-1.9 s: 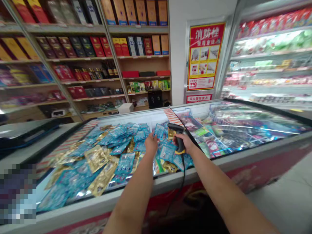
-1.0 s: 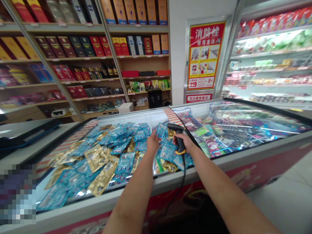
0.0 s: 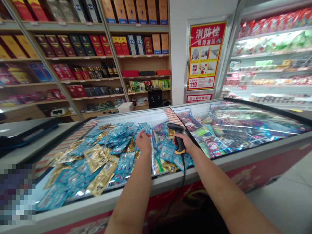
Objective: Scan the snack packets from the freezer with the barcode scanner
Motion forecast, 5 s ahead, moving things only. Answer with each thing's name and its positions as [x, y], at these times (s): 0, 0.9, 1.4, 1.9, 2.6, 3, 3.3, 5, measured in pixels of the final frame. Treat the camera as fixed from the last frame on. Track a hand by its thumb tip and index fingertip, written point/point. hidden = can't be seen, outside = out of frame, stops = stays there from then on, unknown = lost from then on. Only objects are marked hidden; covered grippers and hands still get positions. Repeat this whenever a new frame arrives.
blue snack packet: [145, 131] [140, 134] [138, 137] [138, 137] [138, 137] [138, 137] [138, 137] hidden
blue snack packet: hidden hidden [159, 145] [157, 131] [162, 129] [162, 129] [162, 129] hidden
left hand: [143, 134]/[145, 130] [144, 133]/[145, 128] [161, 139]/[160, 141] [152, 134]/[150, 131] [158, 135]/[158, 130] stops

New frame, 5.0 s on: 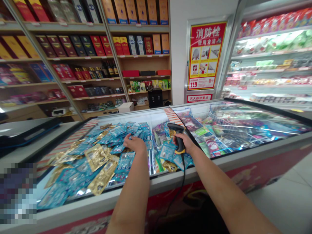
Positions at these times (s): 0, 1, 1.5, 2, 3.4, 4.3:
blue snack packet: [168, 153] [168, 153] [165, 147] [162, 133] [161, 132] [159, 131]

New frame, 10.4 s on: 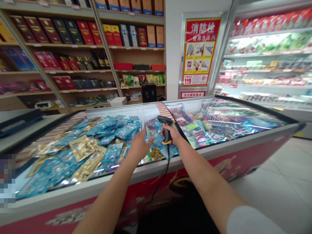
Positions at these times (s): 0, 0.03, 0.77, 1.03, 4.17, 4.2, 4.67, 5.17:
black and yellow barcode scanner: [167, 129] [166, 130] [166, 130] [166, 129] [169, 128] [169, 128] [167, 127] [178, 123]
left hand: [152, 137]/[146, 129] [153, 139]/[146, 132] [151, 127]/[148, 123] unknown
right hand: [164, 127]/[163, 130] [164, 127]/[163, 130] [162, 127]/[161, 128] [162, 127]/[161, 127] [167, 125]/[166, 127] [167, 125]/[166, 127] [165, 124]/[164, 126] [178, 120]/[176, 120]

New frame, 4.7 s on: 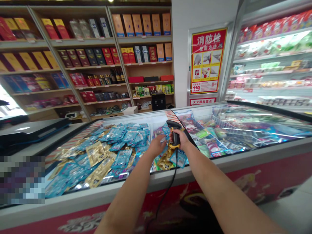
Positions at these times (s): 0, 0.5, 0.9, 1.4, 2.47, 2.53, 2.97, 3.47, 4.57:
black and yellow barcode scanner: [175, 133] [187, 129] [186, 130] [191, 131] [186, 131] [185, 131] [179, 135] hidden [181, 135]
left hand: [165, 141]/[166, 136] [170, 145]/[171, 139] [176, 150]/[177, 143] [174, 140]/[175, 134] [177, 133]/[176, 131] [175, 133]/[174, 130] [173, 153]/[170, 141] [169, 136]/[165, 128] [157, 138]/[155, 135]
right hand: [173, 130]/[172, 132] [187, 126]/[185, 126] [186, 126]/[185, 127] [192, 126]/[190, 128] unknown

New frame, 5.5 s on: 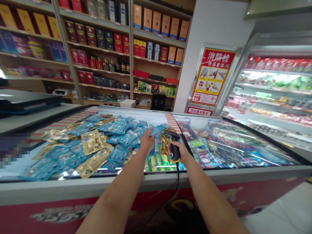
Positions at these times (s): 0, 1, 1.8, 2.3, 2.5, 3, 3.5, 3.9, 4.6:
black and yellow barcode scanner: [175, 146] [175, 146] [175, 145] [177, 143] stops
right hand: [172, 142]/[170, 145] [172, 143]/[170, 147] [173, 141]/[171, 144] [176, 140]/[174, 141] [179, 139]/[179, 141] [179, 139]/[179, 141] [178, 139]/[178, 141] stops

